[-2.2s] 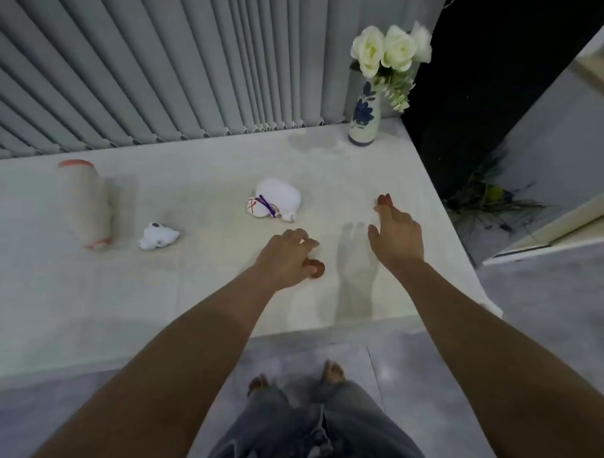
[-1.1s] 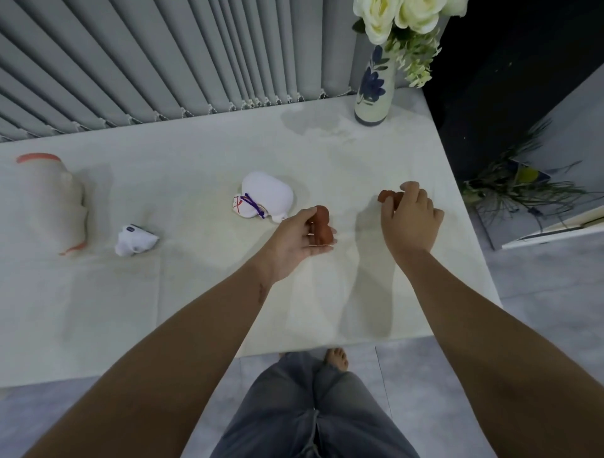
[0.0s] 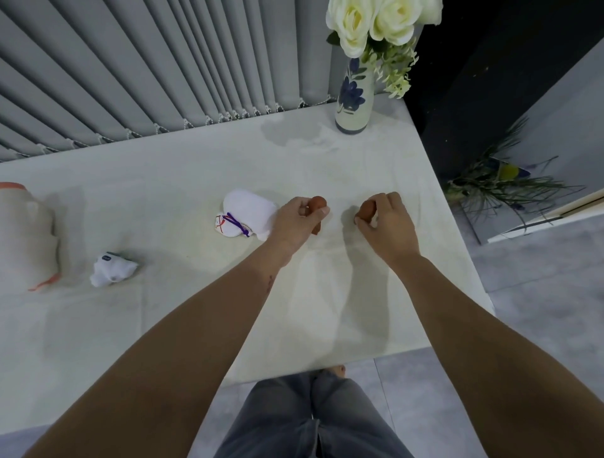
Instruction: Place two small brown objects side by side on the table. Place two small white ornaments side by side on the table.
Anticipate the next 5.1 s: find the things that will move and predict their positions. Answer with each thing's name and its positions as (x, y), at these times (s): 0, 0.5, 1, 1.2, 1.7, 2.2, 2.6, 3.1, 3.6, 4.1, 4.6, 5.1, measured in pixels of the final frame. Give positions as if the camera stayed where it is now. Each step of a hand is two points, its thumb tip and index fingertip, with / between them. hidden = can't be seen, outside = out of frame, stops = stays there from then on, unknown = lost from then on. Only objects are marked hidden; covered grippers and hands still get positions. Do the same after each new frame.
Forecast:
small brown figurine: (316, 211) (324, 176) (328, 182) (328, 183) (333, 183) (332, 183) (339, 181) stops
small brown figurine: (366, 212) (364, 176) (356, 185) (355, 184) stops
white horse ornament with red and purple reins: (246, 213) (246, 213) (246, 213) (246, 213) (246, 213) (246, 213) (246, 213) (246, 213) (246, 213) (242, 197) (259, 192) (257, 194)
small white spotted animal ornament: (113, 269) (113, 269) (113, 269) (113, 269) (113, 269) (113, 269) (113, 269) (113, 269) (113, 269) (122, 261) (172, 218) (199, 212)
left hand: (325, 207)/(317, 207) (331, 184)/(324, 173) (328, 192)/(326, 170) (326, 192)/(330, 172) (336, 193)/(333, 176) (335, 190)/(331, 172) (318, 192)/(305, 168) (212, 247)/(205, 232) (123, 283)/(110, 259) (122, 271)/(116, 253) (165, 211)/(172, 211) (194, 215)/(197, 216)
right hand: (362, 218)/(367, 214) (358, 186)/(367, 172) (354, 195)/(360, 173) (355, 193)/(357, 173) (356, 188)/(355, 173) (355, 187)/(357, 168) (350, 182)/(362, 162) (271, 236)/(270, 208) (239, 248)/(236, 212) (254, 221)/(247, 182) (253, 195)/(265, 185) (262, 214)/(268, 191)

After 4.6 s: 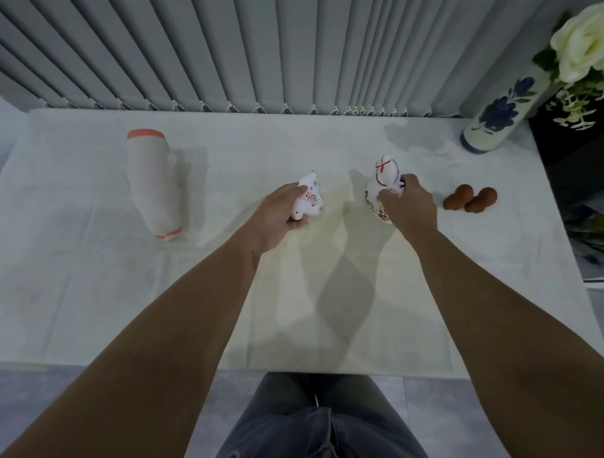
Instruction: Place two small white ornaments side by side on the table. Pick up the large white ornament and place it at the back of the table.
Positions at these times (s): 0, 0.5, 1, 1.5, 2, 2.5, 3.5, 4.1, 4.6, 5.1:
white horse ornament with red and purple reins: (385, 191) (380, 192) (399, 191) (401, 189) (403, 184) (404, 183) (417, 184) stops
small white spotted animal ornament: (308, 197) (330, 197) (357, 189) (355, 187) (362, 182) (361, 183) (369, 181) stops
large white doll figurine: (156, 184) (156, 184) (156, 184) (156, 184) (156, 184) (156, 184) (156, 184) (163, 180) (177, 172) (182, 169)
left hand: (307, 190)/(311, 191) (331, 199)/(330, 201) (352, 192)/(350, 180) (353, 191)/(350, 179) (350, 182)/(357, 171) (350, 183)/(355, 168) (252, 204)/(250, 187) (116, 211)/(129, 167) (148, 203)/(152, 156) (169, 198)/(152, 146)
right hand: (386, 193)/(395, 185) (386, 212)/(396, 191) (417, 200)/(418, 182) (421, 197)/(415, 175) (422, 192)/(417, 171) (423, 194)/(417, 168) (295, 200)/(304, 175) (145, 235)/(176, 195) (166, 219)/(187, 185) (156, 186)/(180, 163)

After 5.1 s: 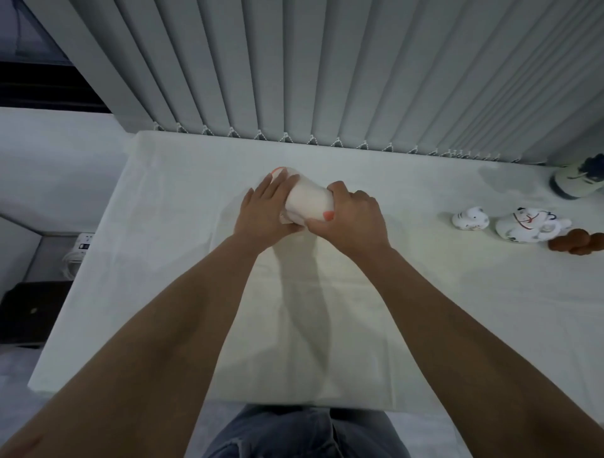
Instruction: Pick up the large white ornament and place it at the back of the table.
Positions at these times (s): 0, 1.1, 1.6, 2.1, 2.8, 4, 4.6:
large white doll figurine: (305, 199) (346, 201) (346, 201) (409, 195) (447, 181) (464, 156) (547, 141)
left hand: (303, 228)/(292, 177) (348, 223)/(335, 194) (352, 227)/(333, 195) (415, 219)/(403, 186) (460, 203)/(442, 171) (471, 179)/(455, 154) (557, 160)/(534, 139)
right hand: (313, 218)/(334, 196) (379, 207)/(395, 185) (340, 241)/(356, 210) (403, 232)/(417, 211) (444, 212)/(459, 199) (455, 192)/(471, 176) (538, 172)/(554, 158)

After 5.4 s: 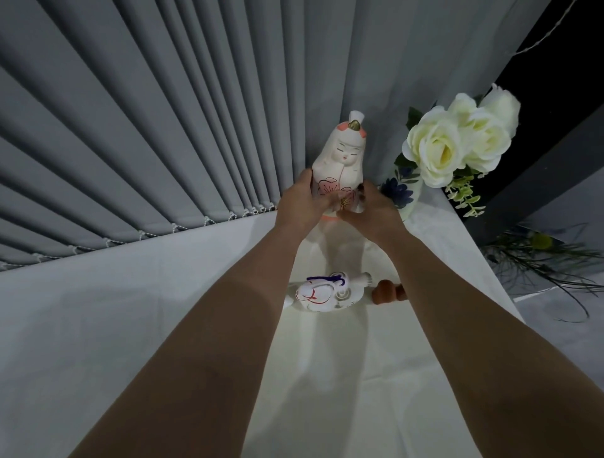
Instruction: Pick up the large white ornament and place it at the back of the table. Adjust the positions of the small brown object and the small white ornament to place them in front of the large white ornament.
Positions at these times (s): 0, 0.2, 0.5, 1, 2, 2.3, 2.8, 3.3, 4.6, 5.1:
small brown figurine: (383, 292) (383, 292) (383, 292) (386, 288) (386, 238) (383, 240) (381, 242) hidden hidden hidden
small brown figurine: (401, 293) (401, 293) (401, 293) (410, 289) (404, 239) (403, 242) stops
white horse ornament with red and purple reins: (329, 292) (329, 292) (329, 292) (329, 292) (329, 292) (329, 292) (329, 292) (329, 292) (323, 242) (324, 239)
small white spotted animal ornament: (288, 300) (288, 300) (288, 300) (288, 300) (288, 300) (288, 300) (288, 300) (288, 300) (269, 268) (274, 237)
left hand: (344, 193)/(319, 180) (337, 201)/(315, 185) (345, 225)/(328, 205) (394, 298)/(382, 281) (390, 245)/(381, 227) (388, 248)/(379, 229) (386, 252)/(378, 224) (304, 258)/(293, 247) (262, 276)/(263, 258) (264, 242)/(267, 227)
right hand: (338, 210)/(352, 191) (349, 216)/(360, 191) (390, 239)/(392, 219) (410, 293)/(409, 268) (403, 245)/(404, 228) (403, 247)/(403, 231) (405, 243)/(412, 222) (361, 279)/(355, 245) (326, 260)/(336, 233) (333, 256)/(337, 224)

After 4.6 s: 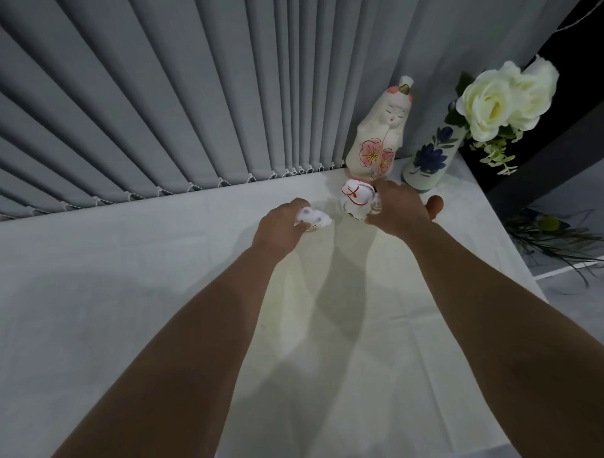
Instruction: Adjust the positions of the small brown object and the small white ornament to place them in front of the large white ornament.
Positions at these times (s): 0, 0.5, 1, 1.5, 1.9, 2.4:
small white spotted animal ornament: (312, 218) (315, 191) (321, 182) (325, 175) stops
left hand: (306, 224)/(307, 210) (307, 197)/(308, 184) (312, 185)/(321, 171) (318, 178)/(322, 168) (320, 178)/(323, 166) (318, 181)/(321, 160)
right hand: (362, 215)/(372, 192) (368, 213)/(373, 185) (371, 212)/(372, 184) (372, 207)/(375, 178) stops

